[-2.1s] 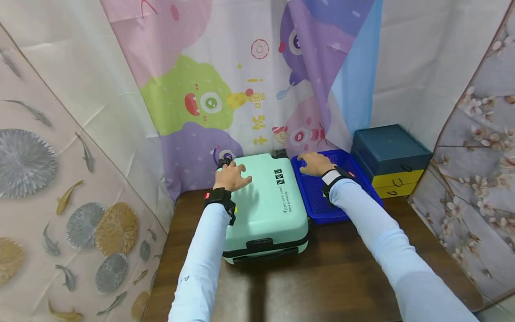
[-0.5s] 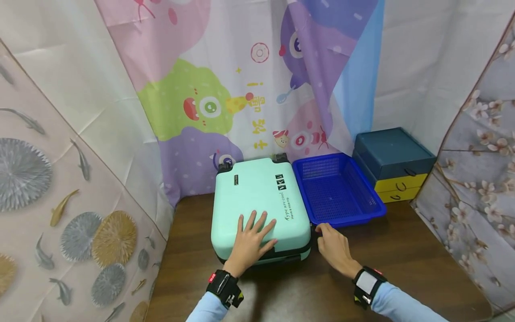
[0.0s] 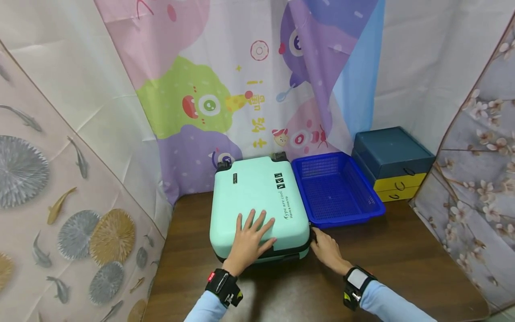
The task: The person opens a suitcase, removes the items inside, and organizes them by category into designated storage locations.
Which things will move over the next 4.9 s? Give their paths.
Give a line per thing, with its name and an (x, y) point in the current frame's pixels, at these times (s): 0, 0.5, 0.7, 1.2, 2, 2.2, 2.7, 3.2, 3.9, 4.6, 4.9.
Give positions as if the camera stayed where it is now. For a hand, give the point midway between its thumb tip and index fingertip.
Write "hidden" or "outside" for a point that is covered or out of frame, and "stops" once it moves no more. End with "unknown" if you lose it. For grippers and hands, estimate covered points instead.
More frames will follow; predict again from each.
left hand: (272, 226) (272, 226) (272, 226) (272, 227) (272, 227) (272, 227) (272, 227) (272, 227) (272, 227) (279, 258) (278, 259)
right hand: (307, 230) (306, 226) (306, 225) (305, 224) (307, 227) (309, 231) (315, 240) (313, 245) (298, 255) (280, 255) (275, 251)

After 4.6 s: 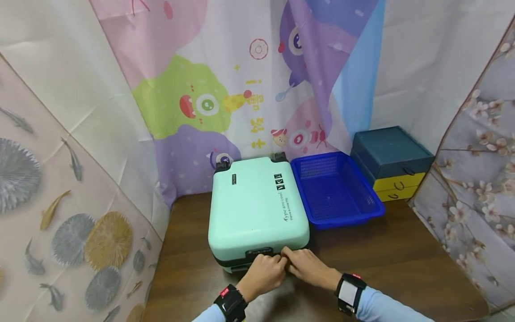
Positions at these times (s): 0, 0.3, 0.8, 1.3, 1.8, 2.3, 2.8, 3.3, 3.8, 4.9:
left hand: (280, 260) (278, 261) (278, 251) (283, 253) (274, 257) (266, 262) (248, 265) (243, 266) (236, 265) (218, 264)
right hand: (280, 257) (276, 253) (273, 239) (270, 210) stops

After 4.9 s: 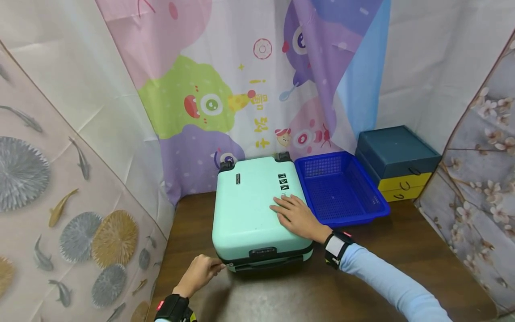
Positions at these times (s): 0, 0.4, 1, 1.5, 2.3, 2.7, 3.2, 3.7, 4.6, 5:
mint green suitcase: (262, 208) (261, 208) (261, 208) (260, 210) (253, 216) (248, 217) (246, 218) (242, 215) stops
left hand: (222, 263) (216, 262) (214, 252) (213, 258) (224, 272) (236, 280) (242, 278) (256, 271) (236, 262) (241, 261)
right hand: (271, 208) (271, 208) (276, 203) (279, 199) (282, 194) (279, 190) (285, 201) (277, 195) (268, 198) (267, 196)

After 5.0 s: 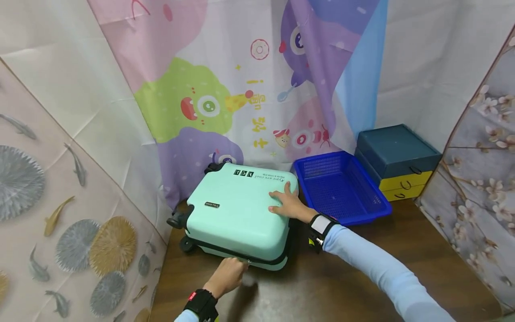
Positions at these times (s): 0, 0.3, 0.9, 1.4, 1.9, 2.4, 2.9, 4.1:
left hand: (242, 265) (250, 264) (247, 263) (244, 259) (237, 258) (219, 259) (226, 260) (225, 258)
right hand: (267, 198) (267, 196) (250, 220) (250, 220) unknown

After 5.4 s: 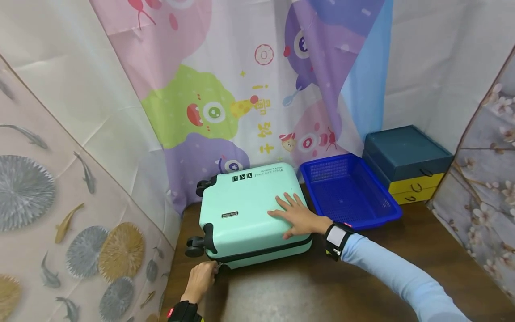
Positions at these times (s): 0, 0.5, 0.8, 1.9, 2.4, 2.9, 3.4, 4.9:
left hand: (214, 266) (226, 272) (231, 272) (216, 278) (232, 282) (230, 280) (218, 280) (238, 273)
right hand: (272, 222) (279, 212) (280, 208) (280, 210) (285, 202) (286, 201) (286, 201) (275, 195)

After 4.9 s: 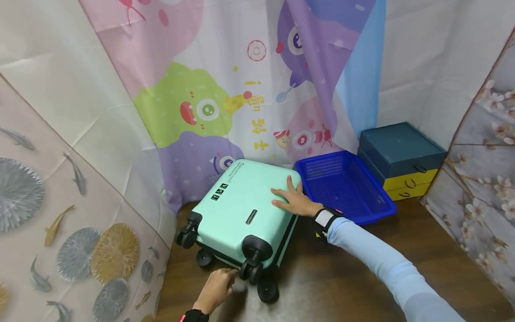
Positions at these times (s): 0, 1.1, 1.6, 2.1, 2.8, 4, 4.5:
mint green suitcase: (245, 216) (249, 215) (251, 212) (252, 211) (253, 211) (259, 209) (258, 209)
left hand: (234, 273) (235, 264) (248, 264) (248, 262) (232, 269) (236, 264) (223, 269)

